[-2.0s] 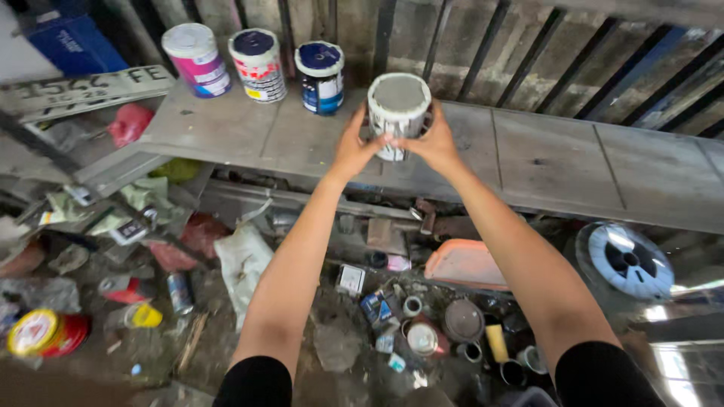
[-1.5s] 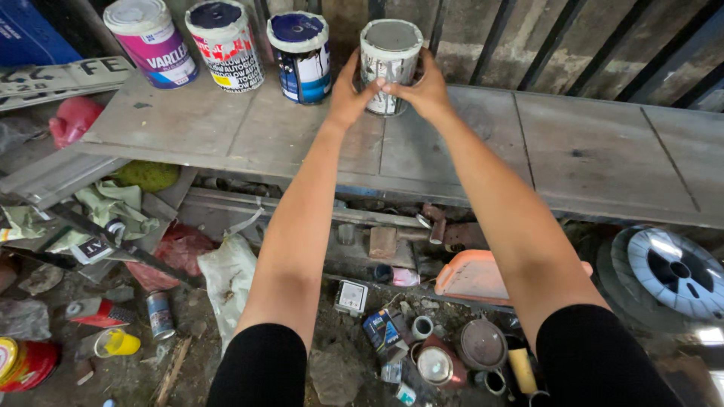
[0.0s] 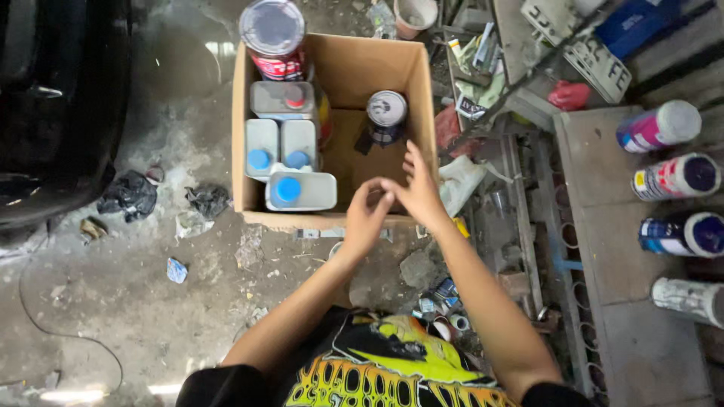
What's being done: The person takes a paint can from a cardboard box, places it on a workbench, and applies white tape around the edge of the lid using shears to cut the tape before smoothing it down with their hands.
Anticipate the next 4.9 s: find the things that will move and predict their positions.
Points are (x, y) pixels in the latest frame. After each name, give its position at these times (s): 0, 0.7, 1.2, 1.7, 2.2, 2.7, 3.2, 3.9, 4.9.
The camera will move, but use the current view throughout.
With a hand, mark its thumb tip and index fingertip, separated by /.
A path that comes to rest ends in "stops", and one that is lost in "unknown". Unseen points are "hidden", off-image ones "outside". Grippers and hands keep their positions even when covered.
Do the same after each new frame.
dark blue paint can with silver lid: (386, 115) (395, 129) (404, 106) outside outside outside outside outside outside
left hand: (390, 198)/(383, 182) (381, 127)/(374, 134) (385, 87)/(380, 104) (629, 296)/(669, 220) outside outside outside outside outside
right hand: (390, 184)/(416, 147) (391, 135)/(416, 130) (395, 118)/(425, 113) (643, 321)/outside unknown

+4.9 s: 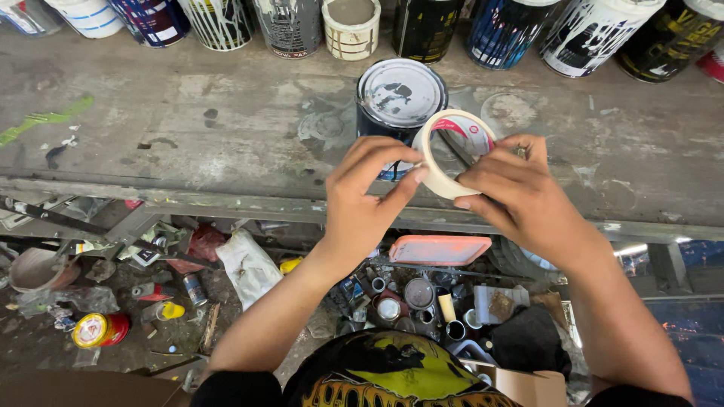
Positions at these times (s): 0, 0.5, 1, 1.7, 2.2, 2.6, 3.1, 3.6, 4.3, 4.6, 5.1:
dark blue paint can with silver lid: (398, 113) (398, 113) (398, 113) (398, 113) (398, 113) (398, 113) (388, 123) (393, 121) (400, 124) (396, 121) (389, 126)
roll of white masking tape: (456, 154) (454, 155) (503, 118) (506, 104) (486, 101) (485, 95) (478, 93) (477, 87) (471, 122) (466, 122) (478, 97)
left hand: (420, 173)/(416, 155) (411, 168)/(409, 147) (398, 160)/(391, 150) (365, 140)/(358, 134) (361, 127)/(349, 124) (360, 130)/(318, 91) (390, 134)/(341, 45) (385, 134)/(358, 42) (437, 154)/(317, 83) (431, 130)/(322, 64) (400, 146)/(331, 55)
right hand: (457, 210)/(464, 188) (452, 206)/(459, 183) (460, 162)/(491, 152) (462, 145)/(494, 131) (448, 131)/(472, 124) (448, 128)/(473, 124) (454, 132)/(475, 134) (450, 119)/(470, 115) (443, 154)/(456, 128) (441, 164)/(453, 137) (447, 129)/(477, 128)

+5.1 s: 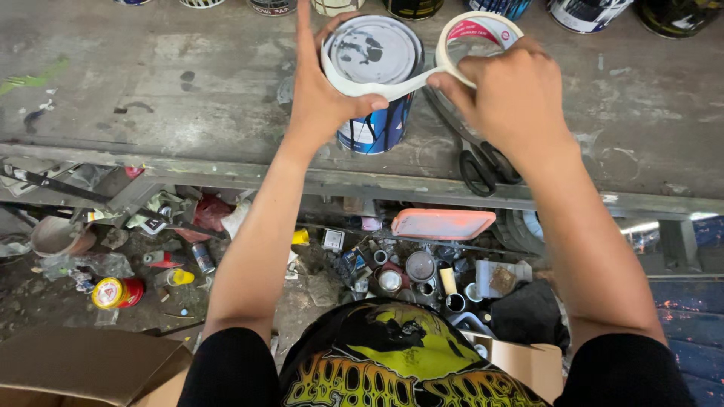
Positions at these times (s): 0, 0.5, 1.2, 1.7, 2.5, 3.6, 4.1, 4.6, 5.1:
dark blue paint can with silver lid: (372, 84) (371, 83) (361, 86) (359, 87) (349, 80) (355, 76) (344, 77) stops
roll of white masking tape: (480, 50) (470, 54) (473, 59) (457, 42) (435, 87) (450, 55) (461, 44) (435, 46) (427, 84)
left hand: (387, 107)/outside (374, 115)/(289, 6) (385, 119)/(286, 11) (363, 123)/(300, 2) (383, 107)/(270, 10) (403, 102)/(264, 26) (366, 108)/(270, 5) (365, 113)/(264, 5) (373, 101)/(255, 10)
right hand: (437, 86)/(472, 84) (424, 88)/(455, 83) (440, 116)/(474, 106) (415, 91)/(461, 88) (421, 136)/(441, 121) (412, 90)/(436, 81) (415, 92)/(447, 79) (396, 83)/(431, 79) (411, 128)/(431, 112)

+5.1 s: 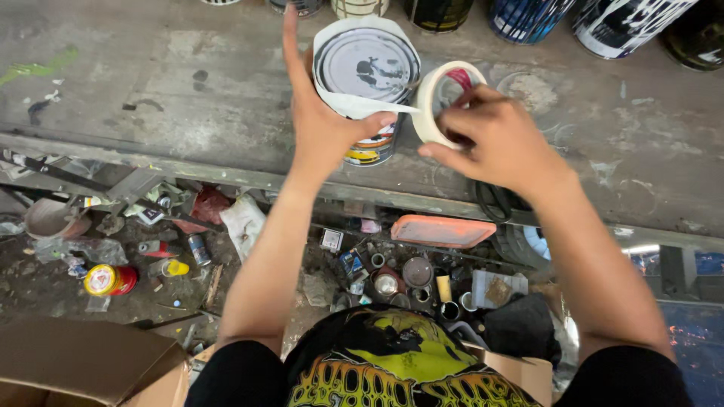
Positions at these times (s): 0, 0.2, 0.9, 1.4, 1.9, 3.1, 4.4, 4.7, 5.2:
dark blue paint can with silver lid: (366, 90) (360, 95) (359, 91) (363, 87) (361, 74) (373, 85) stops
roll of white masking tape: (450, 104) (481, 65) (449, 51) (455, 53) (454, 62) (481, 49) (496, 57) (495, 59) (509, 32)
black-handled shears: (491, 192) (491, 192) (491, 192) (491, 192) (491, 192) (492, 149) (439, 183) (440, 169) (520, 161)
left hand: (394, 117)/(286, 21) (376, 124)/(290, 17) (349, 123)/(320, 1) (401, 123)/(281, 22) (365, 86)/outside (492, 31)/(489, 5) (512, 41)/(510, 18) (513, 42)/(514, 15) (505, 9)/outside
right hand: (431, 147)/(452, 132) (445, 123)/(476, 117) (415, 94)/(450, 81) (420, 86)/(446, 76) (415, 91)/(441, 79) (503, 188)/(525, 163) (439, 237)/(421, 216) (444, 218)/(424, 207) (505, 201)/(533, 188)

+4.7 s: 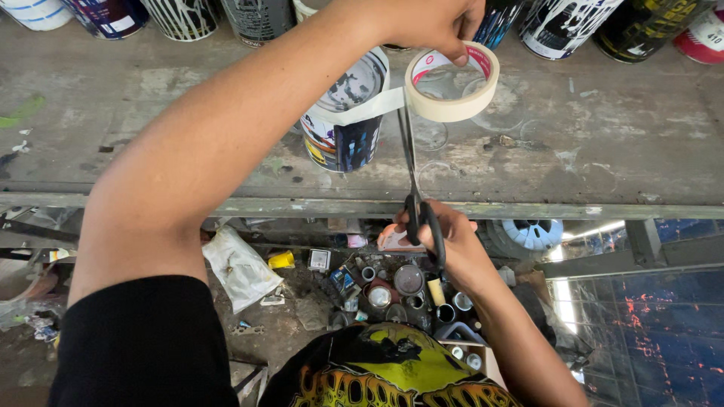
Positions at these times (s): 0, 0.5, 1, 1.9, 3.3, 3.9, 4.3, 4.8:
dark blue paint can with silver lid: (344, 111) (344, 111) (344, 111) (332, 119) (345, 124) (343, 123) (336, 112) (328, 113)
roll of white masking tape: (451, 81) (461, 55) (439, 63) (427, 149) stops
black-handled shears: (414, 190) (487, 172) (479, 157) stops
left hand: (465, 65)/(463, 41) (454, 34)/(455, 12) (438, 42)/(440, 9) (328, 140)/(308, 132) (343, 175)/(341, 160) (353, 176)/(346, 147) (345, 165)/(318, 137) (331, 165)/(327, 145)
right hand: (424, 237)/(404, 225) (479, 211)/(503, 196) (430, 123)/(452, 84) (351, 135)/(355, 116) (358, 161)/(359, 154) (359, 150)/(360, 140) (391, 121)/(388, 92) (353, 155)/(351, 147)

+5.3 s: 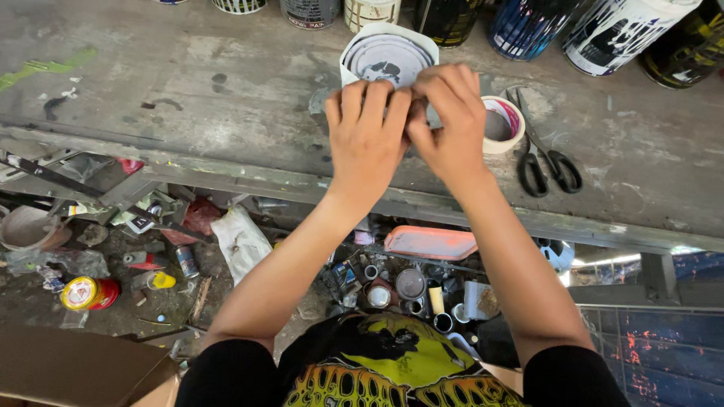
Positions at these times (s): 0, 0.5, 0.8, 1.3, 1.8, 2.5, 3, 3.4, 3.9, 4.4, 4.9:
dark blue paint can with silver lid: (387, 81) (387, 67) (391, 75) (394, 92) (394, 85) (393, 85) (398, 87) (401, 86) stops
left hand: (405, 118)/(405, 94) (409, 108)/(403, 80) (418, 129)/(349, 74) (400, 127)/(343, 39) (397, 121)/(397, 95) (409, 120)/(377, 83) (398, 138)/(359, 44) (401, 122)/(404, 105) (408, 116)/(405, 91) (409, 113)/(394, 94) (412, 139)/(363, 39)
right hand: (416, 106)/(418, 94) (436, 66)/(429, 65) (451, 57)/(430, 51) (416, 141)/(434, 109) (409, 112)/(412, 99) (437, 95)/(440, 83) (418, 126)/(440, 93) (418, 116)/(425, 105) (423, 103)/(428, 90) (425, 87)/(434, 86) (438, 124)/(452, 87)

